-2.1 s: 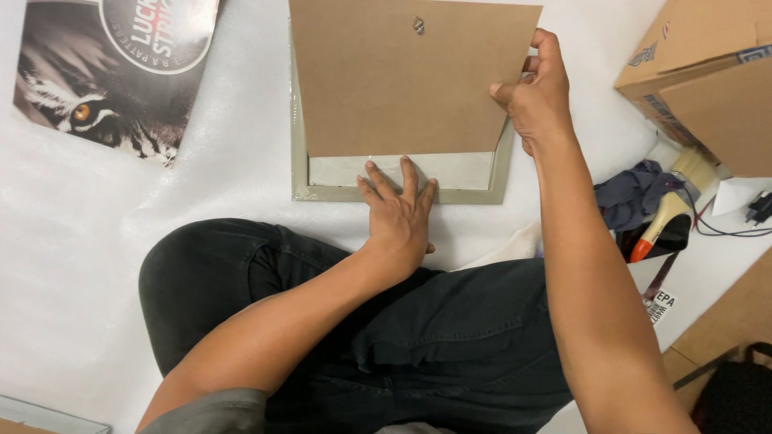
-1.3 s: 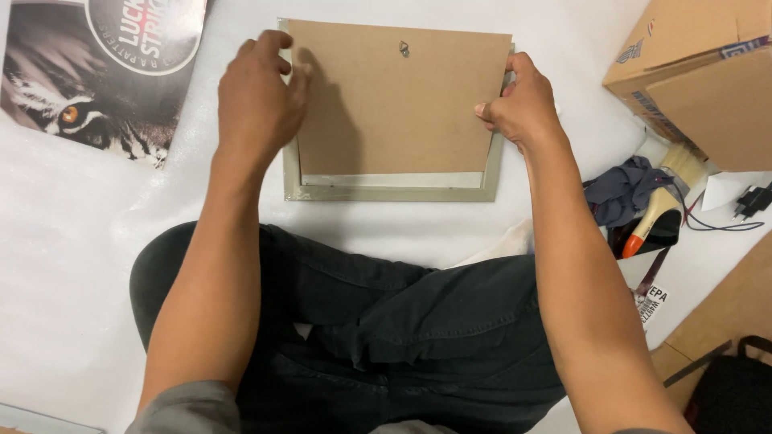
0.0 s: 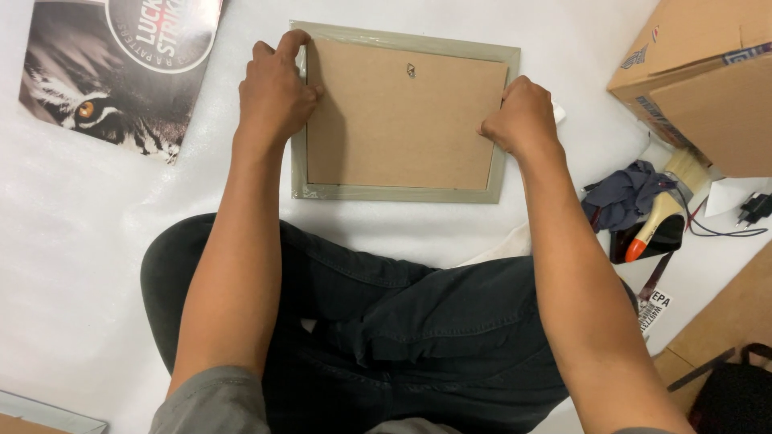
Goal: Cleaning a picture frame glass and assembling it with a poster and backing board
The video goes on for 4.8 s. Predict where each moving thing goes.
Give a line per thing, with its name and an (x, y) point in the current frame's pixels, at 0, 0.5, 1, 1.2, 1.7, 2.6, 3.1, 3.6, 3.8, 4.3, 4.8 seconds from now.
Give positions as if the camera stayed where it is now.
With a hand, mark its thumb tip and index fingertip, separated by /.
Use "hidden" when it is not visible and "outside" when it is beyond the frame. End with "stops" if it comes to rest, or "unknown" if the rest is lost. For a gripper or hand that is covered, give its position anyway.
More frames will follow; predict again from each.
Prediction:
brown backing board: (403, 118) (404, 119) (403, 123) (403, 124) (407, 125) (408, 123) (420, 129) stops
gray-green picture frame: (403, 117) (404, 117) (403, 122) (404, 123) (407, 124) (407, 123) (422, 133) stops
left hand: (310, 90)/(305, 39) (312, 95)/(299, 29) (304, 91)/(317, 41) (319, 97)/(334, 47) (333, 102)/(348, 46) (323, 86)/(322, 30) (333, 149)/(312, 115) (339, 152)/(320, 118) (337, 147)/(317, 115) (337, 149)/(321, 117) (335, 152)/(327, 122)
right hand: (482, 132)/(505, 107) (489, 129)/(498, 109) (474, 131)/(479, 87) (481, 130)/(481, 73) (478, 134)/(481, 57) (481, 126)/(483, 65) (528, 151)/(523, 128) (519, 144)/(513, 123) (522, 153)/(519, 124) (520, 157)/(514, 122) (517, 157)/(513, 126)

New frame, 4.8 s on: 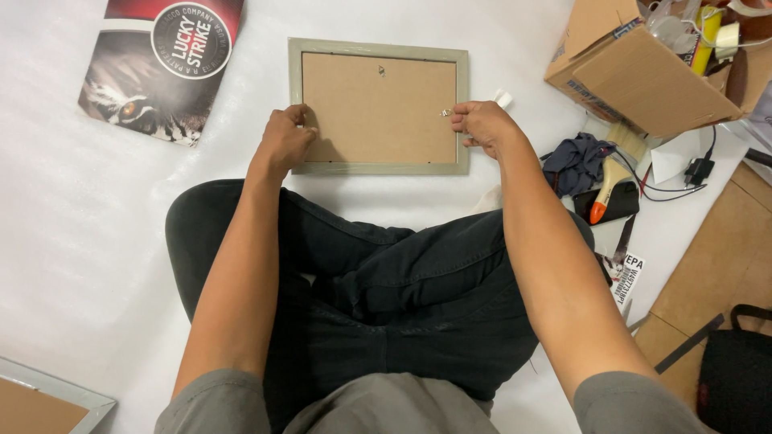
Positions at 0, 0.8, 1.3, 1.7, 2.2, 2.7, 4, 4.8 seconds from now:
left hand: (312, 134)/(305, 114) (327, 164)/(298, 109) (329, 165)/(295, 108) (331, 168)/(293, 110) (327, 162)/(295, 111) (334, 139)/(308, 98) (327, 128)/(337, 53) (321, 117)/(277, 85)
right hand: (462, 129)/(458, 109) (434, 164)/(438, 159) (432, 163)/(438, 160) (432, 165)/(439, 160) (433, 164)/(440, 161) (436, 137)/(439, 124) (442, 125)/(435, 66) (451, 113)/(460, 89)

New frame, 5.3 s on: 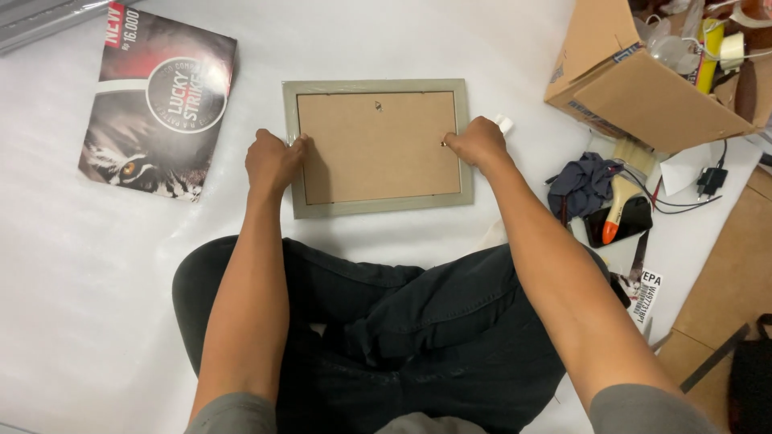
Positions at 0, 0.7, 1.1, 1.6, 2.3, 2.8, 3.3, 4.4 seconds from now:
brown backing board: (379, 147) (373, 130) (374, 113) (373, 97) (379, 83) (417, 70) hidden (343, 55)
gray-green picture frame: (379, 147) (373, 130) (374, 113) (373, 97) (379, 83) (416, 78) (380, 47) (343, 56)
left hand: (302, 136)/(281, 149) (297, 122)/(290, 135) (287, 115)/(284, 126) (275, 111)/(278, 98) (291, 125)/(295, 115) (311, 124)/(319, 139) (310, 118)/(334, 120) (284, 97)/(263, 81)
right hand: (448, 140)/(470, 137) (441, 133)/(463, 124) (440, 101)/(460, 102) (464, 92)/(466, 83) (509, 58)/(487, 23) (524, 28)/outside (493, 37)/outside (416, 92)/(419, 83)

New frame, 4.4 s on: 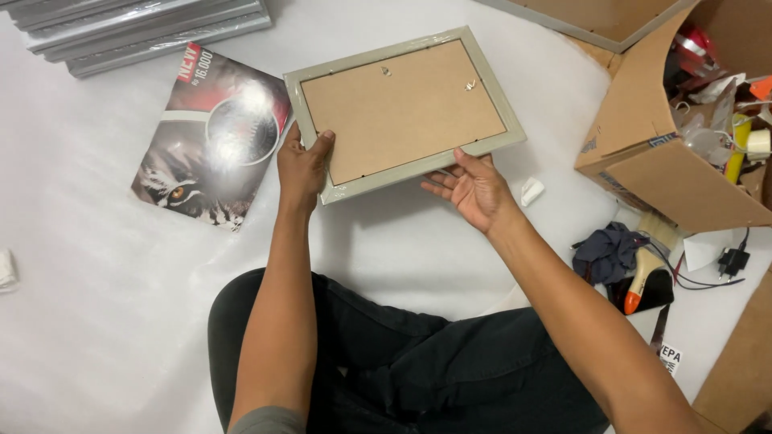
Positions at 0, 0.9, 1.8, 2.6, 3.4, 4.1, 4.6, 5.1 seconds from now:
brown backing board: (403, 111) (383, 113) (390, 27) (402, 18) stops
gray-green picture frame: (403, 112) (385, 116) (393, 31) (410, 20) stops
Lucky Strike tiger poster: (215, 140) (215, 140) (215, 140) (215, 140) (126, 206) (149, 201) stops
left hand: (329, 133)/(310, 114) (332, 132)/(298, 114) (301, 100)/(304, 121) (313, 110)/(315, 116) (305, 101)/(314, 103) (200, 102)/(229, 87) (215, 83)/(238, 73) (221, 79)/(244, 69)
right hand: (459, 150)/(461, 140) (404, 147)/(404, 143) (389, 61)/(395, 54) (347, 104)/(352, 113) (193, 212)/(203, 222) outside outside unknown

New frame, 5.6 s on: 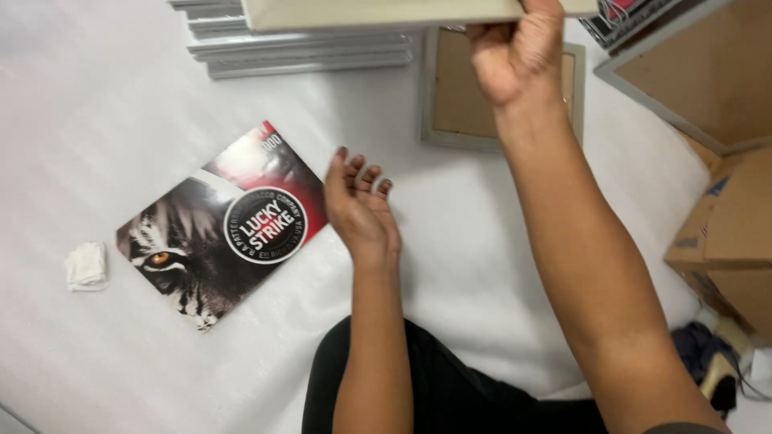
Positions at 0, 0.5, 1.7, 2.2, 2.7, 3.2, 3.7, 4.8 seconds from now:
gray-green picture frame with brown backing: (416, 10) (600, 259) (513, 272) (509, 267) (513, 267) stops
left hand: (337, 164)/(345, 146) (489, 188)/(468, 194) (452, 266)/(422, 254) (441, 260)/(415, 248) (443, 255)/(423, 252) (441, 252)/(418, 245) (503, 307)/(500, 293) (504, 302)/(500, 305)
right hand: outside (627, 314)/(628, 287) (584, 284)/(587, 286) (572, 286)/(579, 292) (568, 282)/(579, 294) (571, 282)/(581, 292) (585, 279)/(585, 290) (574, 283)/(586, 297)

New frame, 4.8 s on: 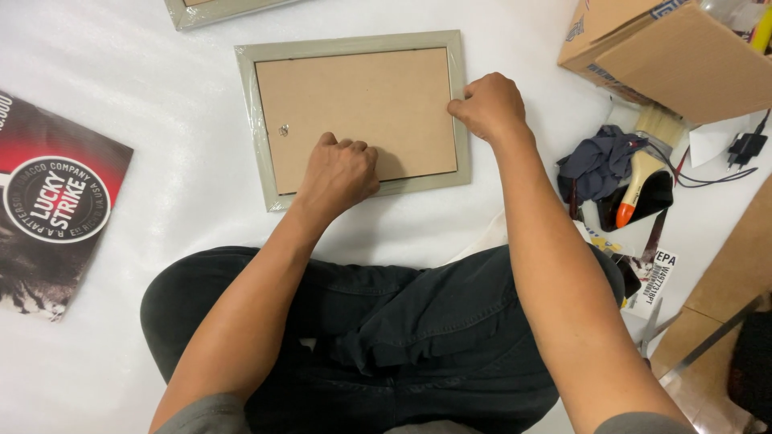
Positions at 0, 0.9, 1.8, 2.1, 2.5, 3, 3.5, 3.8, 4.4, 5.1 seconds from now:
left hand: (363, 164)/(358, 169) (363, 165)/(356, 168) (365, 165)/(358, 168) (363, 165)/(357, 168) (366, 167)/(361, 167) (366, 164)/(359, 168) (285, 136)/(248, 149) (283, 134)/(253, 140) (290, 134)/(255, 139) (375, 169)/(361, 146)
right hand: (460, 112)/(473, 124) (457, 115)/(463, 106) (473, 111)/(463, 97) (465, 123)/(469, 94) (460, 114)/(470, 117) (462, 112)/(475, 122) (463, 108)/(464, 105) (457, 111)/(463, 102) (459, 113)/(472, 112) (464, 101)/(472, 121)

